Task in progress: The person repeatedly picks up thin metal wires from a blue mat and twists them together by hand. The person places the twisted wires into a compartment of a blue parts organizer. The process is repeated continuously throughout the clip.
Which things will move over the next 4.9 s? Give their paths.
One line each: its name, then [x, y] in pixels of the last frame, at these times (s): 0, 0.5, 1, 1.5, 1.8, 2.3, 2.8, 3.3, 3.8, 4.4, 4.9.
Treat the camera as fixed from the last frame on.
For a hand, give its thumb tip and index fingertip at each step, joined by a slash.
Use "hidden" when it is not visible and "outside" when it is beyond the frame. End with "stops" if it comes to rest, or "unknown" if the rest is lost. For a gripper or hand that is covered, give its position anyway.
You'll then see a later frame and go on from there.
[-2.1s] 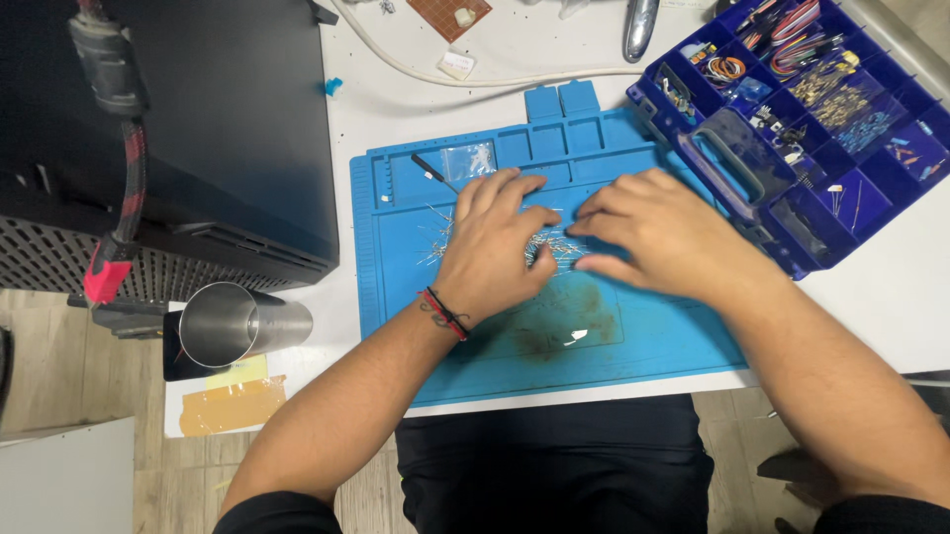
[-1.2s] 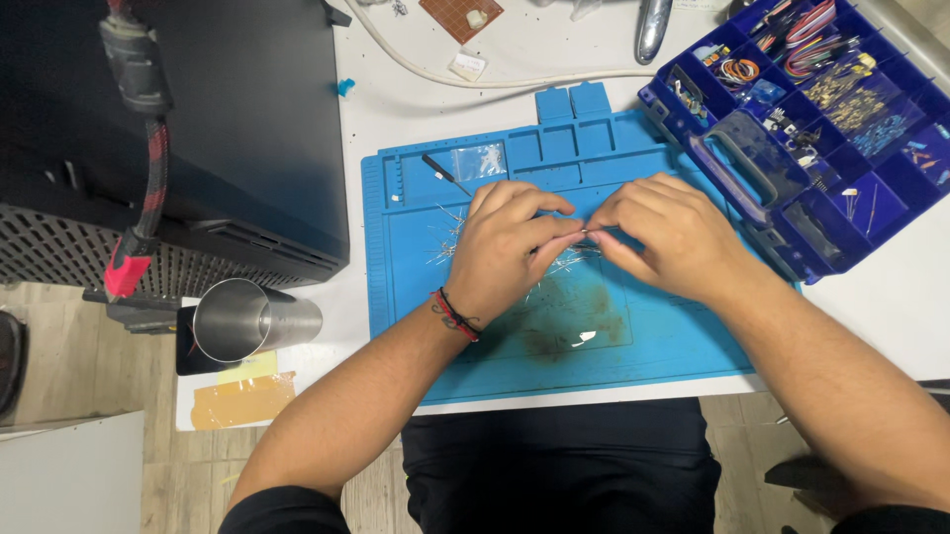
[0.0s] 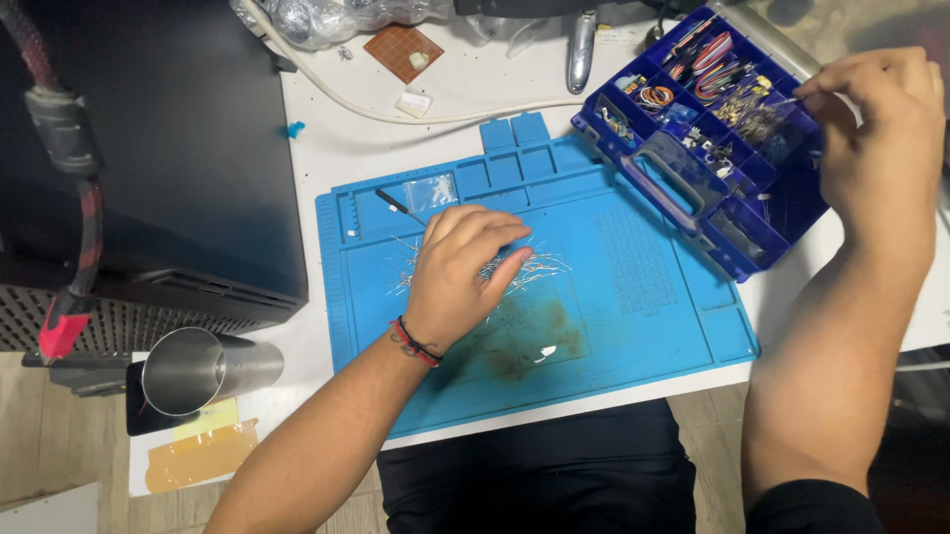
thin metal wire: hidden hidden hidden [533, 246] [543, 236] [545, 252] [542, 251] [541, 254] [540, 252] [544, 262] [542, 266]
left hand: [529, 250]/[526, 236] [514, 267]/[509, 246] [519, 261]/[517, 256] [525, 253]/[526, 245] [523, 256]/[522, 241] [531, 259]/[534, 253] [533, 260]/[532, 250] [529, 258]/[532, 256] [525, 253]/[526, 250] [534, 267]/[533, 264] [534, 269]/[531, 264]
right hand: [813, 93]/[804, 90] [733, 106]/[743, 80] [536, 264]/[537, 243] [540, 246]/[546, 241] [550, 236]/[560, 232] [544, 248]/[557, 250] [549, 248]/[550, 251] [546, 252]/[549, 255] [552, 249]/[555, 246] [546, 257]/[558, 259] [549, 261]/[557, 261]

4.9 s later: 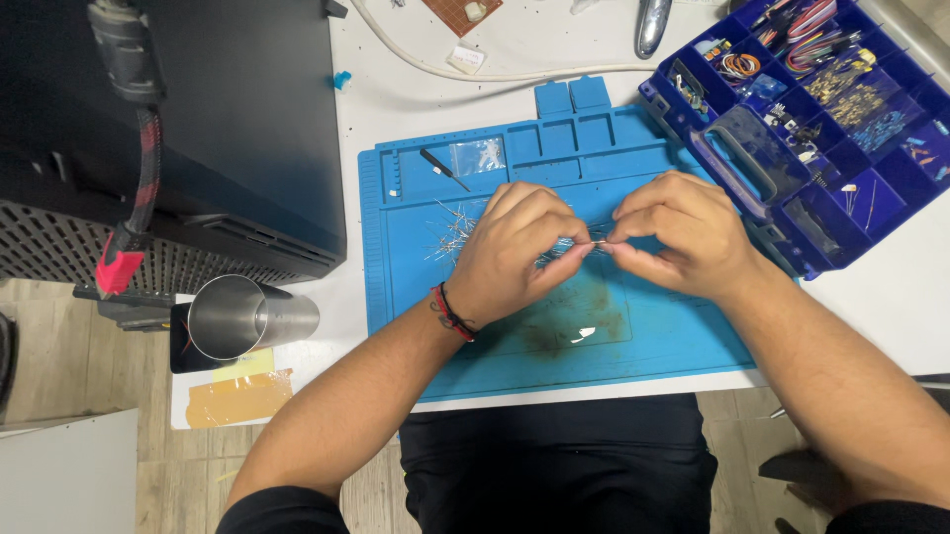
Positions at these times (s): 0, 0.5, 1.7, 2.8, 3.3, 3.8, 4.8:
right hand: [606, 238]/[614, 240] [608, 240]/[618, 241] [596, 237]/[604, 232] [605, 243]/[610, 245] [606, 237]/[617, 239] [613, 233]/[625, 227] [619, 218]/[618, 228]

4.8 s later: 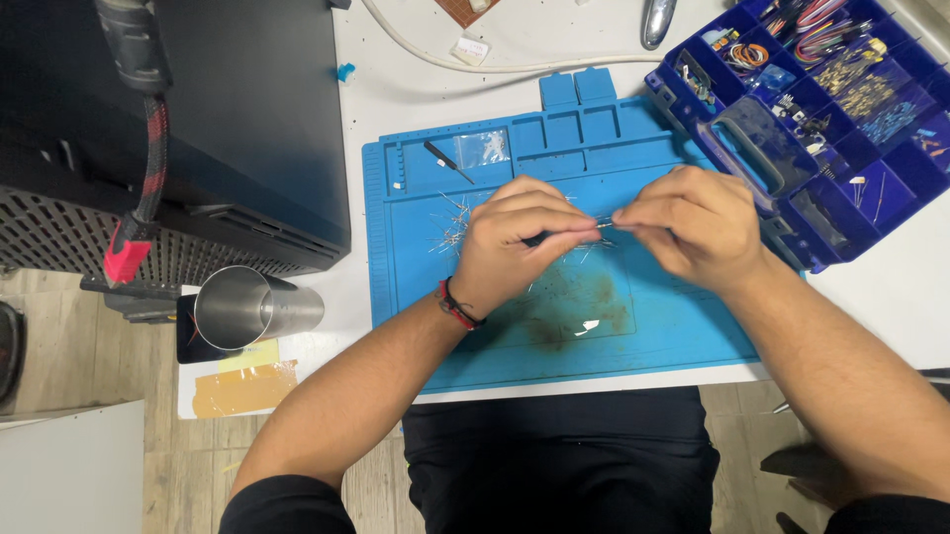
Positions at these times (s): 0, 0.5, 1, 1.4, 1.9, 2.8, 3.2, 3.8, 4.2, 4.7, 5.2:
thin metal wire: [606, 224] [901, 63] hidden hidden hidden hidden hidden hidden hidden hidden hidden
thin metal wire: hidden hidden hidden hidden [585, 239] [598, 227] [604, 235] [604, 233] [604, 237] [607, 230] [919, 72]
left hand: [595, 233]/[594, 227] [585, 219]/[576, 218] [573, 241]/[584, 220] [576, 241]/[572, 237] [570, 242]/[571, 235] [588, 228]/[592, 226] [598, 239]/[602, 232] [600, 239]/[604, 230] [599, 241]/[602, 236] [592, 233]/[599, 229] [584, 216]/[587, 204]
right hand: [622, 210]/[621, 221] outside/[922, 58] outside [616, 238]/[619, 225] [595, 242]/[607, 237] [603, 225]/[603, 221] [605, 229]/[608, 229] [608, 233]/[612, 231] [608, 235]/[612, 236] [617, 224]/[618, 228] outside

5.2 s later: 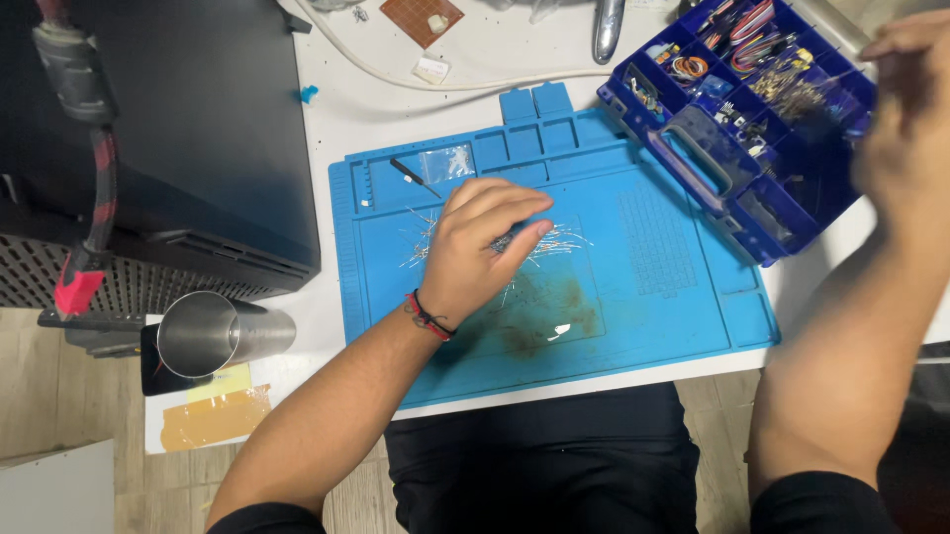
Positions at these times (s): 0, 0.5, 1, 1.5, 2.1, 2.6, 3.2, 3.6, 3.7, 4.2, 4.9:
thin metal wire: hidden hidden hidden [589, 217] [563, 229] [564, 238] [560, 237] [566, 234] [560, 228] [577, 237] [859, 70]
left hand: [545, 221]/[548, 209] [542, 247]/[547, 238] [536, 250]/[537, 246] [547, 242]/[541, 215] [555, 234]/[560, 228] [559, 243]/[559, 238] [550, 241]/[545, 243] [546, 239]/[540, 242] [538, 235]/[534, 238] [559, 250]/[559, 246] [540, 218]/[539, 221]
right hand: [888, 68]/[867, 57] [740, 101]/[748, 93] [578, 233]/[586, 230] [589, 202]/[603, 203] [566, 227]/[572, 224] [570, 235]/[575, 230] [560, 238]/[571, 232] [576, 234]/[586, 226] [589, 232]/[602, 224] [584, 218]/[586, 227] [905, 54]/[893, 54]

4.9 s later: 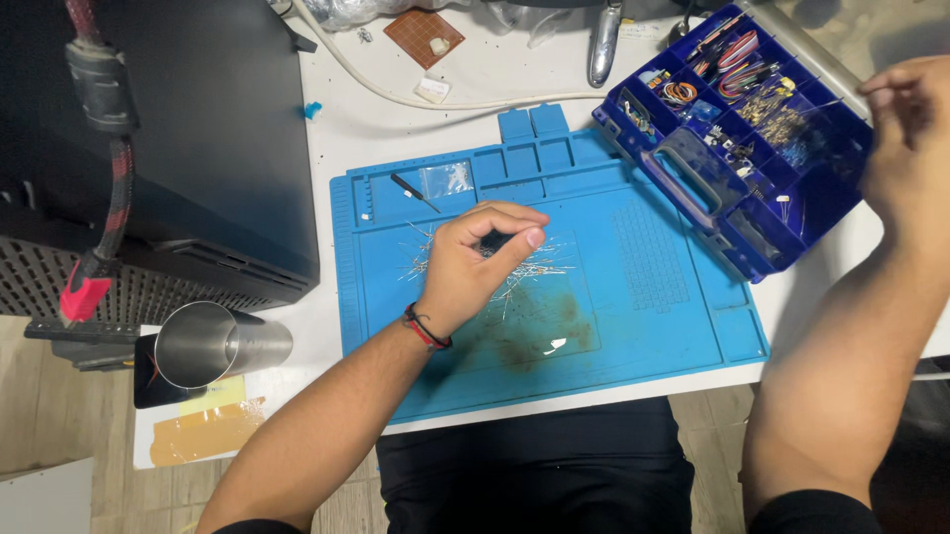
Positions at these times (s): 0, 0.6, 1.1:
left hand: [539, 234]/[538, 237] [541, 266]/[536, 270] [538, 253]/[533, 253]
right hand: [881, 87]/[870, 86] [664, 158]/[662, 146] [554, 265]/[561, 247]

